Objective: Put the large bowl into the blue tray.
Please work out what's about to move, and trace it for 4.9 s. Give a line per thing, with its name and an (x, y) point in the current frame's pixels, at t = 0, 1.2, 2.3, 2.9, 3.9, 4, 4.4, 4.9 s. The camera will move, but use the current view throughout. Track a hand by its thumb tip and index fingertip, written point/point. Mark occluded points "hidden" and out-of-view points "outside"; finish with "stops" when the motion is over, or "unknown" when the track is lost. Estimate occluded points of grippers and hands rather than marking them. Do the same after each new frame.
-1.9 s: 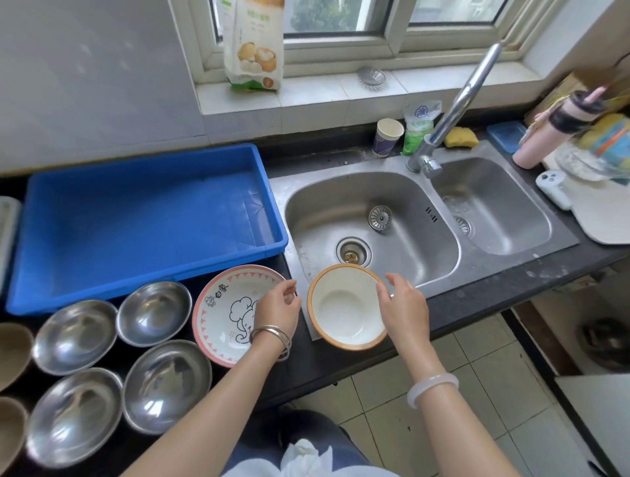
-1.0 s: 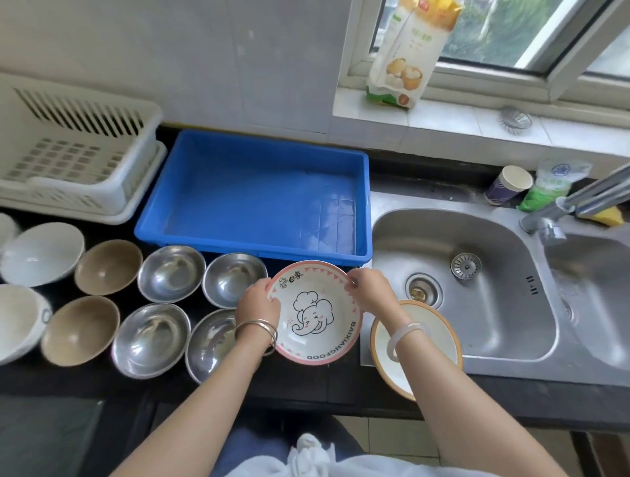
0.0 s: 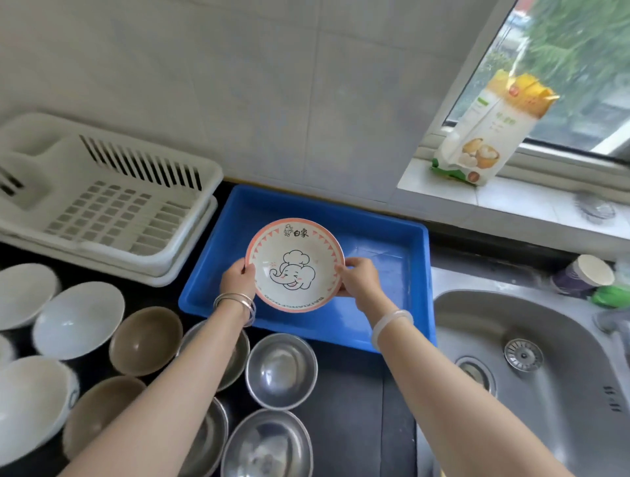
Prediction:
pink-rimmed elephant bowl: (294, 266) (264, 239) (262, 257) stops
large orange-rimmed bowl: outside outside outside outside (348, 297) (324, 272) (277, 224) (268, 226)
left hand: (250, 267)/(261, 268) (237, 256)/(240, 251) (315, 305)/(317, 295) (454, 460)/(457, 437) (303, 285)/(304, 281) (282, 265)/(285, 263) (242, 224)/(244, 213) (233, 229)/(238, 215)
right hand: (339, 267)/(333, 268) (299, 258)/(299, 253) (379, 303)/(366, 302) outside (388, 289)/(384, 294) (365, 266)/(362, 269) (318, 224)/(316, 235) (303, 225)/(298, 227)

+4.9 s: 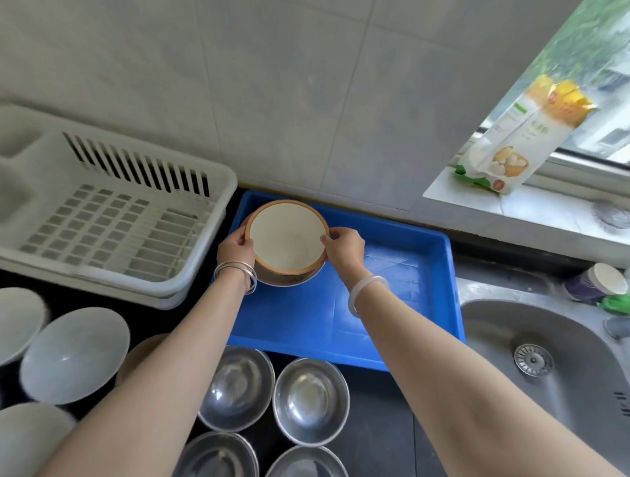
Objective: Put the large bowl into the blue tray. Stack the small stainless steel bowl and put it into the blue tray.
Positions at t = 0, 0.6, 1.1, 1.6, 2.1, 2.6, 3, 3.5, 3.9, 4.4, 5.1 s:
small stainless steel bowl: (311, 401) (311, 401) (311, 401) (312, 401) (357, 417) (358, 436) (351, 428) (373, 385) (383, 293) (366, 271) (359, 247)
small stainless steel bowl: (307, 464) (307, 464) (307, 464) (307, 464) (330, 460) (315, 425) (337, 463) (364, 427) (378, 326) (362, 301) (359, 274)
left hand: (248, 241)/(251, 225) (249, 246)/(250, 231) (269, 378)/(267, 368) (275, 463)/(282, 436) (304, 431)/(301, 421) (309, 417)/(308, 404) (315, 426)/(313, 407) (330, 375)/(331, 361) (354, 286)/(352, 283) (341, 275)/(337, 273) (340, 261)/(338, 258)
right hand: (325, 237)/(319, 239) (330, 237)/(327, 236) (355, 347)/(349, 353) (345, 409)/(337, 413) (396, 423)/(383, 425) (392, 430)/(388, 428) (384, 425)/(385, 416) (407, 379)/(405, 375) (411, 296)/(405, 295) (391, 274)/(388, 275) (382, 252)/(379, 256)

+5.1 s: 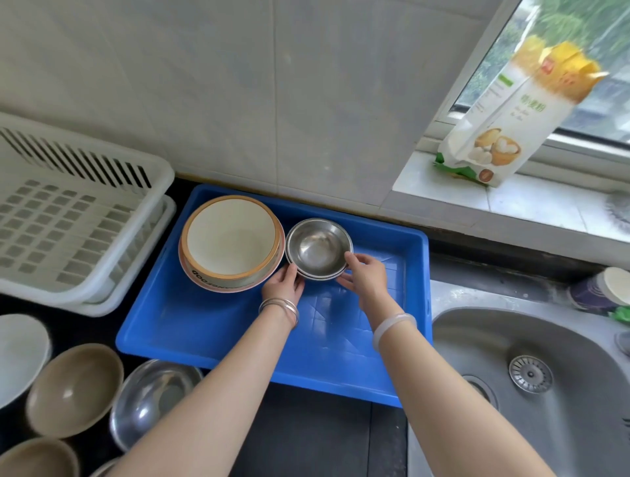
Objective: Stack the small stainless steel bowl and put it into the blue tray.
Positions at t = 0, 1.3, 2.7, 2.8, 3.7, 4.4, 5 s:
small stainless steel bowl: (319, 248) (322, 278) stops
small stainless steel bowl: (153, 401) (159, 403) outside outside (313, 271) (320, 244) (320, 244)
small stainless steel bowl: (104, 469) outside outside outside (316, 308) (322, 273) (322, 275)
left hand: (295, 263)/(297, 259) outside outside outside (278, 279)/(281, 280) (302, 265)/(291, 254) (297, 275)/(285, 261)
right hand: (347, 253)/(346, 258) (195, 402)/(212, 378) outside/(179, 450) outside/(175, 457) (341, 275)/(341, 267) (349, 248)/(344, 247) (353, 251)/(353, 248)

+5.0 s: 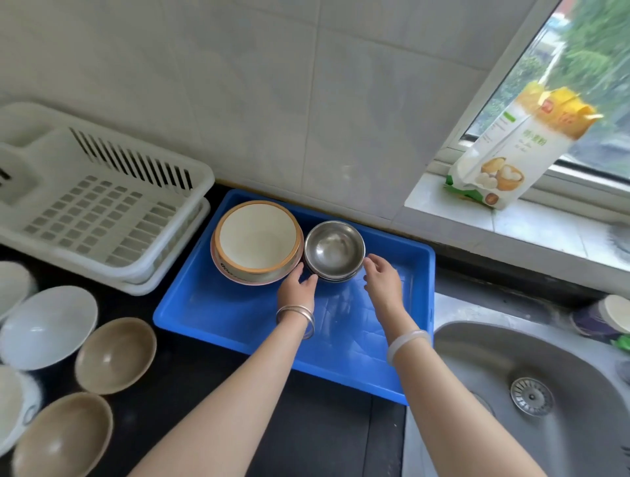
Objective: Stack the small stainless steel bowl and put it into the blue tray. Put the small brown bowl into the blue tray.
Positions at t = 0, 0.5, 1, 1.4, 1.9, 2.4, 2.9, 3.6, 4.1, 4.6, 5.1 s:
small brown bowl: (116, 355) (116, 355) (115, 356) (72, 403) (64, 442) (88, 419) (282, 318) (386, 294) (390, 272) stops
small brown bowl: (63, 437) (63, 437) (72, 437) (77, 448) (106, 459) (115, 445) (289, 347) (380, 318) (384, 295) (385, 290) (385, 286)
left hand: (313, 274)/(303, 262) (160, 388)/(153, 363) outside/(15, 453) outside/(20, 454) (42, 474)/(38, 452) (46, 453)/(48, 431) (250, 326)/(255, 311) (363, 306)/(372, 300) (372, 286)/(376, 274) (373, 282)/(375, 272) (327, 302)/(325, 289)
right hand: (365, 258)/(365, 256) (223, 351)/(218, 355) (148, 359)/(155, 343) (122, 380)/(115, 375) (110, 406)/(108, 396) (129, 397)/(129, 382) (318, 331)/(307, 317) (390, 319)/(391, 310) (398, 294)/(397, 284) (401, 287)/(399, 280) (372, 309)/(363, 308)

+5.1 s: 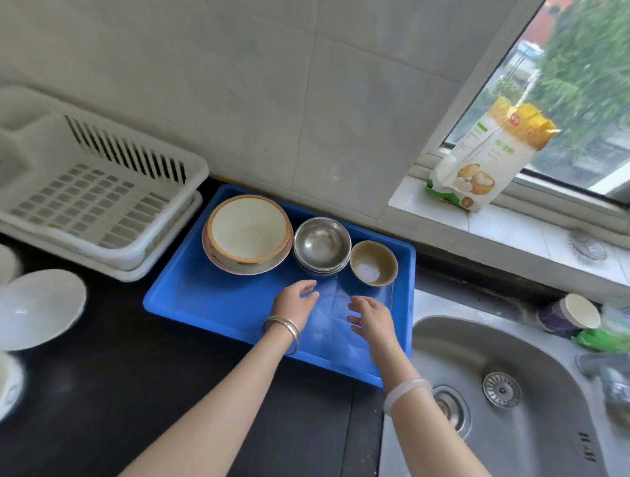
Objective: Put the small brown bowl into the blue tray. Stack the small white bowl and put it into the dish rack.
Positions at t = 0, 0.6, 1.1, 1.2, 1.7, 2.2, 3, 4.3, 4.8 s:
small white bowl: (37, 309) (37, 309) (49, 302) (41, 296) outside outside outside (72, 158) (58, 157)
small white bowl: (9, 384) (9, 384) (7, 382) (8, 381) (9, 415) (25, 418) (0, 310) (90, 185) (58, 184)
left hand: (314, 292)/(314, 280) outside outside outside outside outside outside (36, 169)/(47, 159) outside
right hand: (357, 299)/(348, 299) (92, 318)/(103, 312) (84, 310)/(79, 306) (75, 306)/(73, 296) outside (2, 367)/outside outside (99, 148)/(112, 162) (60, 148)/(58, 153)

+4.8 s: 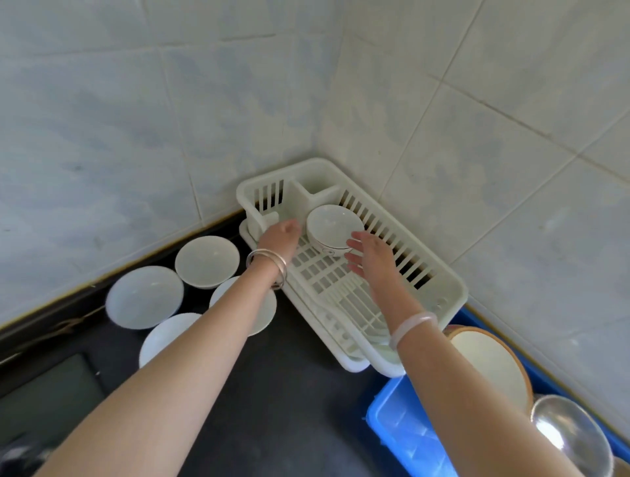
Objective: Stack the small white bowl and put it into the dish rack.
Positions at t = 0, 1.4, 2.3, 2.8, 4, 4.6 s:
small white bowl: (258, 309) (185, 329) (186, 345) (195, 333) (389, 280) (393, 280)
small white bowl: (165, 337) (186, 372) (192, 384) (198, 373) (383, 309) (385, 308)
left hand: (297, 224)/(300, 222) (157, 375)/(147, 354) (154, 370)/(154, 350) (159, 344)/(160, 332) (368, 281)/(367, 278) (366, 272)/(373, 271)
right hand: (362, 236)/(351, 234) (220, 331)/(211, 331) (217, 333)/(215, 327) (226, 322)/(224, 309) (404, 261)/(406, 284) (417, 263)/(412, 268)

